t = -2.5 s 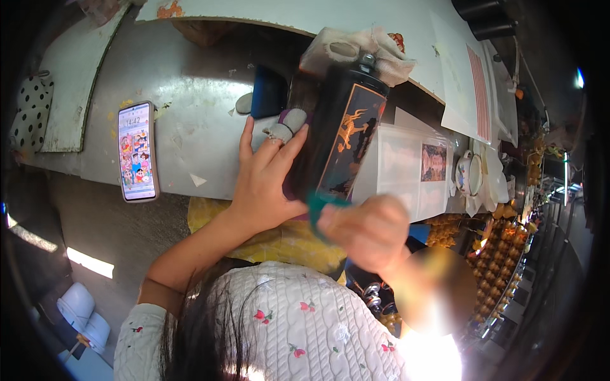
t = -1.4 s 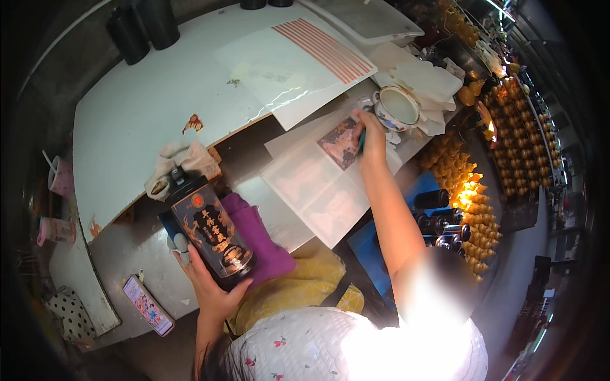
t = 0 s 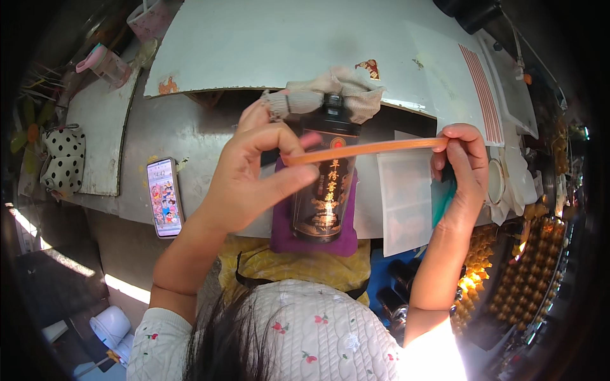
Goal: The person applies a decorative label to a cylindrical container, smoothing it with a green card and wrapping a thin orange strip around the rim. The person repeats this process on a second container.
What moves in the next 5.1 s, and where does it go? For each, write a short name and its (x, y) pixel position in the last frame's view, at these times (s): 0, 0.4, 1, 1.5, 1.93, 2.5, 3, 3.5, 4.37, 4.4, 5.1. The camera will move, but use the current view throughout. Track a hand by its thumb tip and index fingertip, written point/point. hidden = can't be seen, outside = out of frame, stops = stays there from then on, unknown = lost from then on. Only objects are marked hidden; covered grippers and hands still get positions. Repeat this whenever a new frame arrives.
black bottle with gold label: (323, 176) (323, 176) (323, 176) (323, 176) (325, 169) (334, 167) (328, 160) (318, 174) (318, 160) (320, 160) (315, 171)
green smoothing card: (441, 198) (428, 187) (432, 184) (438, 188) (439, 186) (451, 190) (440, 190) (410, 196) (401, 191) (399, 189) (385, 195)
thin orange strip: (367, 149) (352, 131) (360, 134) (380, 140) (371, 135) (373, 136) (373, 140) (350, 138) (340, 136) stops
left hand: (316, 174)/(299, 169) (295, 124)/(289, 129) (303, 125)/(292, 129) (311, 172)/(299, 139) (329, 184)/(307, 124) (357, 209)/(340, 144) (347, 195)/(354, 142) (326, 203)/(287, 131) (335, 194)/(359, 146) (336, 194)/(357, 145) (325, 202)/(288, 124)
right hand: (452, 140)/(447, 130) (437, 141)/(437, 131) (442, 143)/(445, 133) (445, 147)/(450, 137) (447, 147)/(450, 138) (467, 154)/(471, 141) (455, 155)/(455, 142) (411, 151)/(423, 141) (400, 146)/(406, 137) (399, 145)/(404, 137) (379, 150)/(389, 142)

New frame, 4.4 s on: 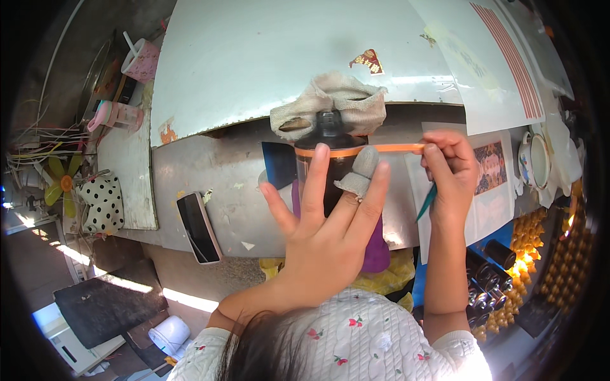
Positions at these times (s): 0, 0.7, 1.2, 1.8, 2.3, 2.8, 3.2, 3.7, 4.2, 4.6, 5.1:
black bottle with gold label: (332, 183) (329, 195) (330, 182) (326, 197) (323, 192) (332, 192) (322, 194) (326, 194) (325, 192) (330, 187) (335, 192)
green smoothing card: (428, 201) (404, 221) (390, 203) (390, 208) (383, 207) (376, 206) hidden hidden hidden (378, 209) (374, 211)
thin orange strip: (351, 151) (341, 159) (341, 153) (327, 157) (323, 157) (336, 157) (328, 155) (333, 155) (326, 155) (349, 152) (342, 151)
left hand: (356, 216)/(368, 163) (345, 225)/(288, 151) (356, 224)/(333, 165) (348, 224)/(281, 149) (342, 220)/(284, 148) (339, 222)/(313, 155) (331, 222)/(288, 157) (336, 221)/(295, 151) (337, 221)/(294, 152) (342, 221)/(336, 158) (340, 215)/(340, 156)
right hand: (424, 147)/(428, 137) (395, 166)/(405, 156) (384, 145)/(388, 135) (362, 193)/(361, 172) (343, 199)/(337, 156) (348, 196)/(367, 133) (345, 200)/(331, 161) (346, 198)/(331, 158) (344, 203)/(351, 151) (348, 201)/(389, 134) (349, 201)/(374, 140)

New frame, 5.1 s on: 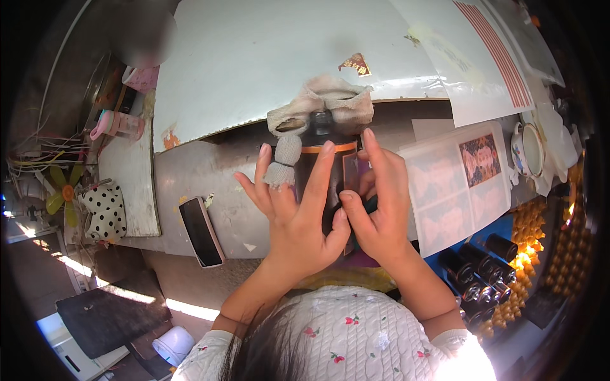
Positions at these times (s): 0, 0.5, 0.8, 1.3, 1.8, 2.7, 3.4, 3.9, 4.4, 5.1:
black bottle with gold label: (331, 186) (332, 187) (333, 187) (327, 194) (327, 185) (323, 189) (318, 191) (316, 193) (318, 192) (316, 187)
green smoothing card: (370, 203) (371, 203) (370, 203) (422, 176) (373, 209) (369, 158) (373, 158) (371, 158) (366, 159) (505, 142)
thin orange strip: (335, 148) (335, 147) (336, 147) (326, 147) (322, 145) (317, 144) (316, 144) (314, 146) (310, 143) (310, 138)
left hand: (338, 209)/(334, 151) (340, 209)/(338, 150) (340, 208)/(339, 146) (346, 225)/(299, 156) (347, 222)/(372, 171) (344, 263)/(306, 199) (335, 257)/(303, 206) (329, 260)/(285, 201) (330, 249)/(285, 193) (332, 240)/(283, 184)
right hand: (345, 195)/(365, 135) (344, 195)/(365, 134) (343, 195)/(366, 133) (437, 158)/(421, 150) (384, 179)/(371, 173) (367, 152)/(385, 131) (371, 151)/(388, 133) (371, 150)/(386, 133) (366, 156)/(378, 135) (522, 122)/(520, 105)

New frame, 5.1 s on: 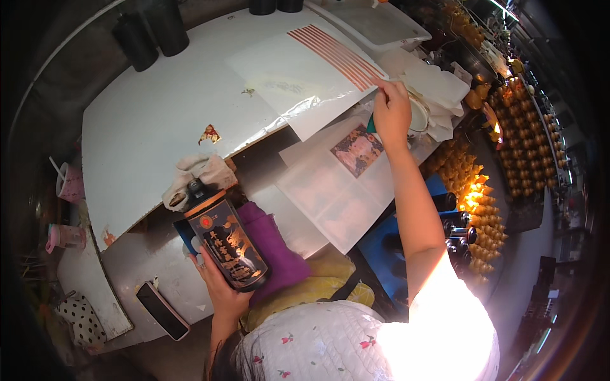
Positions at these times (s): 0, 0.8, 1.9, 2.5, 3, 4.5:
black bottle with gold label: (225, 238) (218, 241) (217, 253) (217, 253) (217, 253) (219, 257)
green smoothing card: (372, 124) (356, 119) (357, 277) (368, 270) (365, 280) (315, 284)
thin orange strip: hidden (328, 59) (266, 288) (285, 261) (295, 277) (270, 269)
left hand: (260, 275)/(200, 246) (253, 274)/(195, 247) (233, 307)/(227, 307) (217, 289)/(218, 280) (265, 292)/(260, 289) (257, 283)/(216, 254)
right hand: (380, 98)/(372, 86) (360, 85)/(359, 92) (332, 250)/(337, 250) (346, 237)/(350, 237) (354, 259)/(358, 250) (290, 258)/(284, 249)

